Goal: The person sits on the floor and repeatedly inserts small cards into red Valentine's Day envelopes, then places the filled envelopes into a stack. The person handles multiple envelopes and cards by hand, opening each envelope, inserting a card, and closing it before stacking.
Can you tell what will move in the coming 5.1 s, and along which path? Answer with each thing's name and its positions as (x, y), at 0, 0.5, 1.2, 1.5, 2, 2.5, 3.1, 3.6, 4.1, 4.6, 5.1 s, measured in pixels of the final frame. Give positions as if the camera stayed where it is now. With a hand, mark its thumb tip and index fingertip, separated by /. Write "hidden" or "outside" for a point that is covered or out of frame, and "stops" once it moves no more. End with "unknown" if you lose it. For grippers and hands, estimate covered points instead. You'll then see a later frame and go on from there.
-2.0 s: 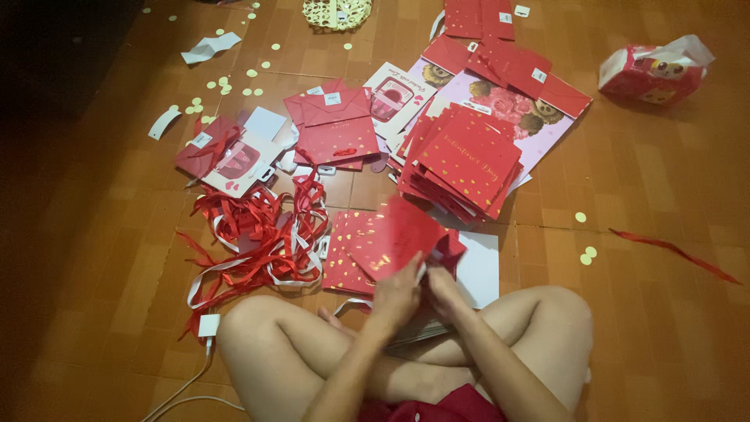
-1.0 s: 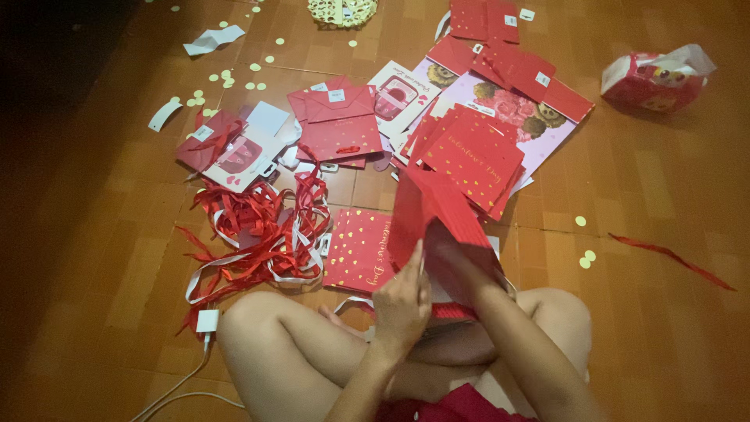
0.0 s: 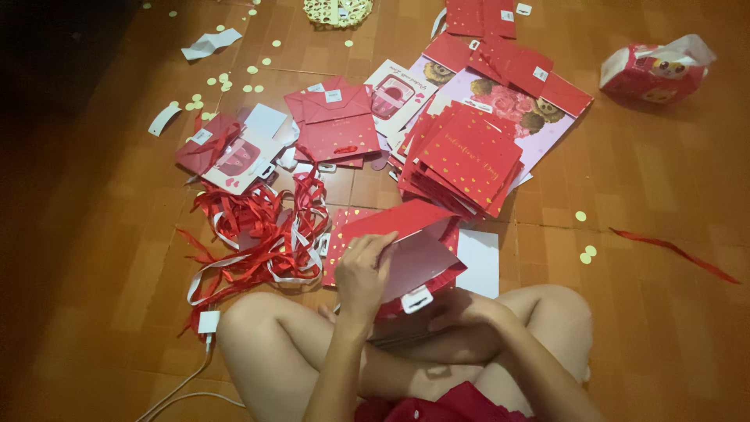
red Valentine's gift bag with gold hearts: (404, 250) (403, 245) (424, 261) (421, 252) (419, 240) (411, 239) (415, 256) (432, 259) (432, 239) (439, 241) (437, 244)
gray cardboard insert card: hidden hidden hidden hidden (411, 306) (415, 326) (409, 259) (438, 262) hidden hidden hidden
stack of gray cardboard cards: (404, 331) (403, 333) (413, 329) (419, 325) (412, 320) (411, 334) (413, 307) stops
left hand: (392, 247)/(393, 232) (385, 251)/(385, 243) (390, 252)/(395, 247) (388, 250)/(395, 245) (397, 249)/(385, 231) (390, 253)/(372, 226) (382, 266)/(378, 244) (410, 284)/(414, 244) (393, 276)/(393, 234) (394, 279)/(396, 240) (395, 280)/(396, 239)
right hand: (436, 328)/(431, 315) (432, 332)/(424, 313) (432, 314)/(427, 303) (430, 312)/(422, 301) (427, 299)/(425, 296) (459, 321)/(447, 315) (447, 262)/(445, 256) (466, 279)/(463, 273) (433, 235)/(436, 231) (426, 234)/(421, 216) (421, 233)/(416, 217)

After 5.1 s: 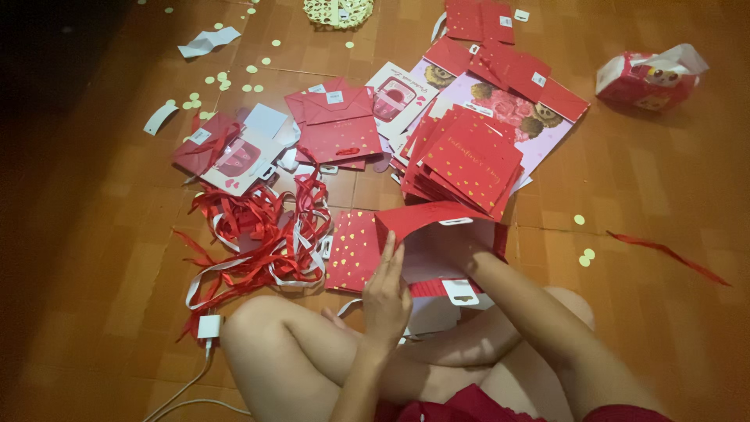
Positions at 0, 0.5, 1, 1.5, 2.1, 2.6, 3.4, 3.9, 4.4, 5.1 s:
red Valentine's gift bag with gold hearts: (438, 246) (441, 248) (433, 245) (429, 239) (424, 249) (419, 250) (424, 248) (425, 220) (413, 197) (471, 144)
stack of gray cardboard cards: (431, 318) (431, 318) (431, 318) (431, 318) (431, 318) (431, 318) (431, 318) (431, 318) (431, 318) (417, 310)
left hand: (397, 282)/(400, 242) (402, 279)/(408, 239) (387, 255)/(377, 219) (413, 269)/(359, 210) (382, 234)/(393, 222) (380, 235)/(394, 228) (362, 225)/(359, 211) (378, 227)/(376, 224) (402, 238)/(403, 245) (408, 281)/(407, 279)
right hand: (421, 235)/(416, 220) (416, 249)/(411, 235) (401, 243)/(397, 226) (469, 278)/(519, 213) (441, 248)/(446, 219) (446, 246)/(436, 228) (450, 250)/(445, 241) (445, 249)/(451, 234) (429, 249)/(432, 243) (466, 195)/(465, 170)

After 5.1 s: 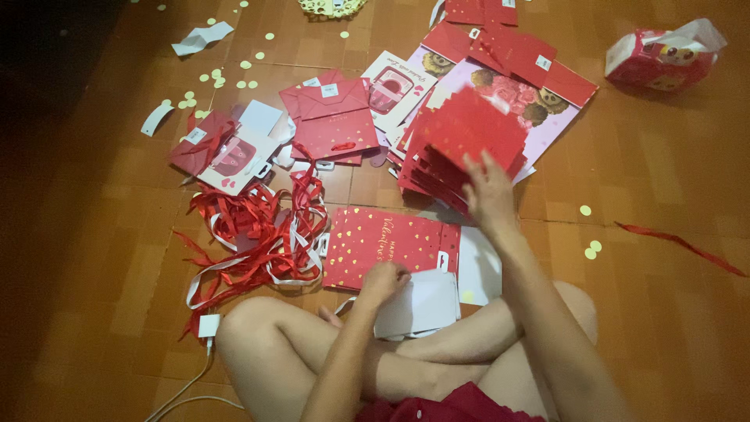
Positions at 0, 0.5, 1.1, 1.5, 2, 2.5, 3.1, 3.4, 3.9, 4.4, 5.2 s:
red Valentine's gift bag with gold hearts: (389, 249) (389, 251) (388, 255) (424, 250) (421, 250) (442, 256) (400, 243) (386, 253) (389, 289) (384, 304) (383, 308)
stack of gray cardboard cards: (417, 306) (422, 323) (422, 323) (422, 323) (422, 323) (422, 323) (422, 323) (422, 323) (403, 330) (419, 324) (409, 323)
left hand: (410, 276)/(410, 273) (422, 293)/(420, 288) (428, 277)/(404, 262) (435, 284)/(429, 276) (443, 284)/(434, 281) (462, 311)/(455, 302) (410, 280)/(401, 266) (375, 246)/(375, 228) (372, 244)/(381, 223) (384, 238)/(392, 223) (396, 236)/(392, 214)
right hand: (467, 187)/(465, 162) (443, 249)/(444, 243) (422, 247)/(410, 249) (414, 232)/(405, 230) (401, 227)/(396, 222) (434, 211)/(433, 203) (407, 240)/(402, 228) (420, 300)/(412, 291) (420, 329)/(413, 316) (422, 315)/(410, 302) (423, 300)/(418, 287)

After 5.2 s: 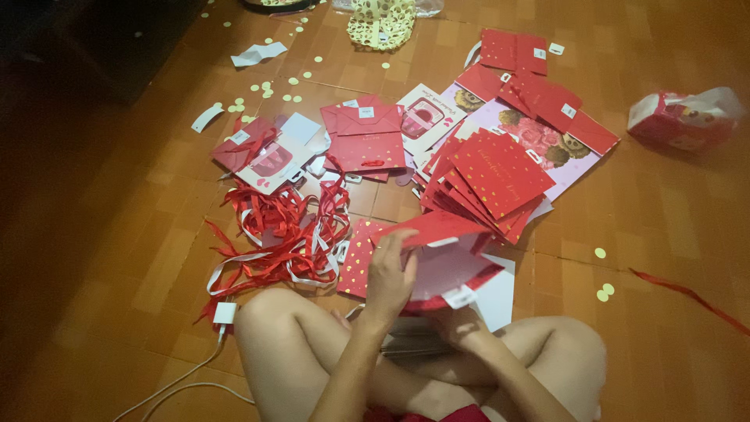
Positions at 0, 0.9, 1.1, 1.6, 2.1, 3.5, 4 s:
red Valentine's gift bag with gold hearts: (436, 260) (423, 252) (424, 251) (442, 254) (461, 270) (465, 255) (469, 280)
gray cardboard insert card: (412, 328) (423, 283) (424, 278) (432, 254) hidden hidden hidden
stack of gray cardboard cards: (412, 345) (424, 335) stops
left hand: (413, 252)/(412, 230) (408, 255)/(391, 237) (400, 256)/(386, 231) (398, 249)/(402, 216) (434, 284)/(450, 252) (404, 253)/(389, 237) (403, 252)/(415, 250)
right hand: (429, 322)/(425, 309) (466, 286)/(448, 273) (465, 282)/(449, 267) (475, 274)/(458, 251) (456, 247)/(456, 236) (459, 256)/(460, 242) (470, 280)/(468, 264)

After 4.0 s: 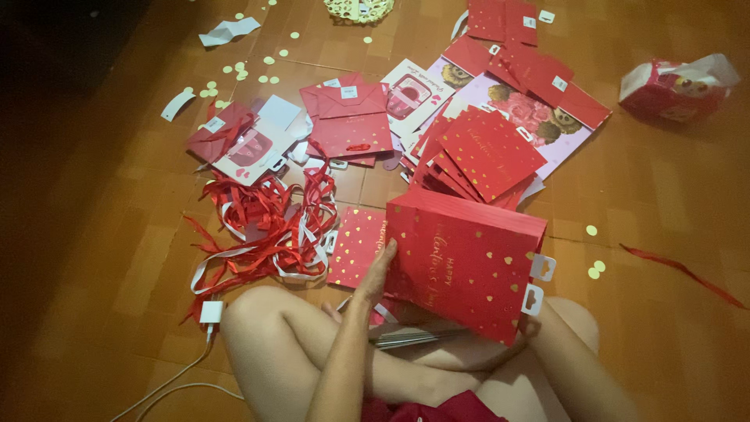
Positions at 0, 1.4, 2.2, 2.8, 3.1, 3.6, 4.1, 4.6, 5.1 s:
red Valentine's gift bag with gold hearts: (462, 263) (474, 278) (439, 257) (425, 272) (439, 253) (430, 244) (436, 244) (420, 240) (467, 186)
left hand: (393, 238)/(405, 234) (398, 248)/(418, 249) (366, 246)/(400, 237) (370, 253)/(402, 250) (385, 249)/(420, 256) (373, 241)/(366, 225) (375, 236)/(380, 225) (383, 256)/(371, 240) (406, 265)/(401, 247)
right hand: (462, 262)/(460, 246) (472, 286)/(466, 273) (552, 291)/(530, 267) (480, 266)/(483, 218) (480, 256)/(477, 214) (463, 249)/(462, 246) (447, 262)/(450, 250) (445, 262)/(446, 251) (494, 223)/(514, 202)

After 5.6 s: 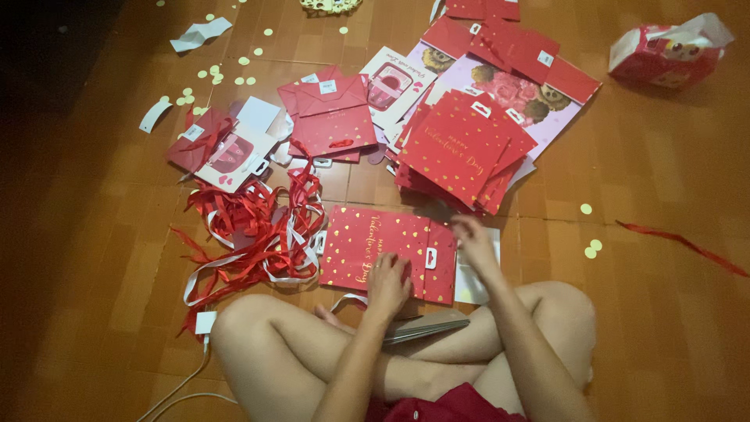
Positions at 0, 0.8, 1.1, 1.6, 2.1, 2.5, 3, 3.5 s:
red Valentine's gift bag with gold hearts: (381, 252) (391, 255) (391, 260) (471, 270) (444, 303) (426, 277) (420, 247) (408, 286)
stack of gray cardboard cards: (427, 326) (427, 326) (427, 326) (427, 326) (427, 326) (427, 326) (427, 326) (400, 332)
left hand: (409, 278)/(405, 258) (412, 276)/(399, 250) (402, 266)/(394, 253) (449, 293)/(454, 266) (426, 293)/(410, 261) (407, 273)/(410, 240) (380, 244)/(383, 217) (379, 246)/(382, 225)
right hand: (450, 222)/(448, 212) (400, 278)/(425, 248) (397, 266)/(416, 239) (441, 220)/(440, 224) (393, 211)/(401, 200) (401, 232)/(406, 225) (414, 348)/(424, 348) (416, 327)/(406, 312)

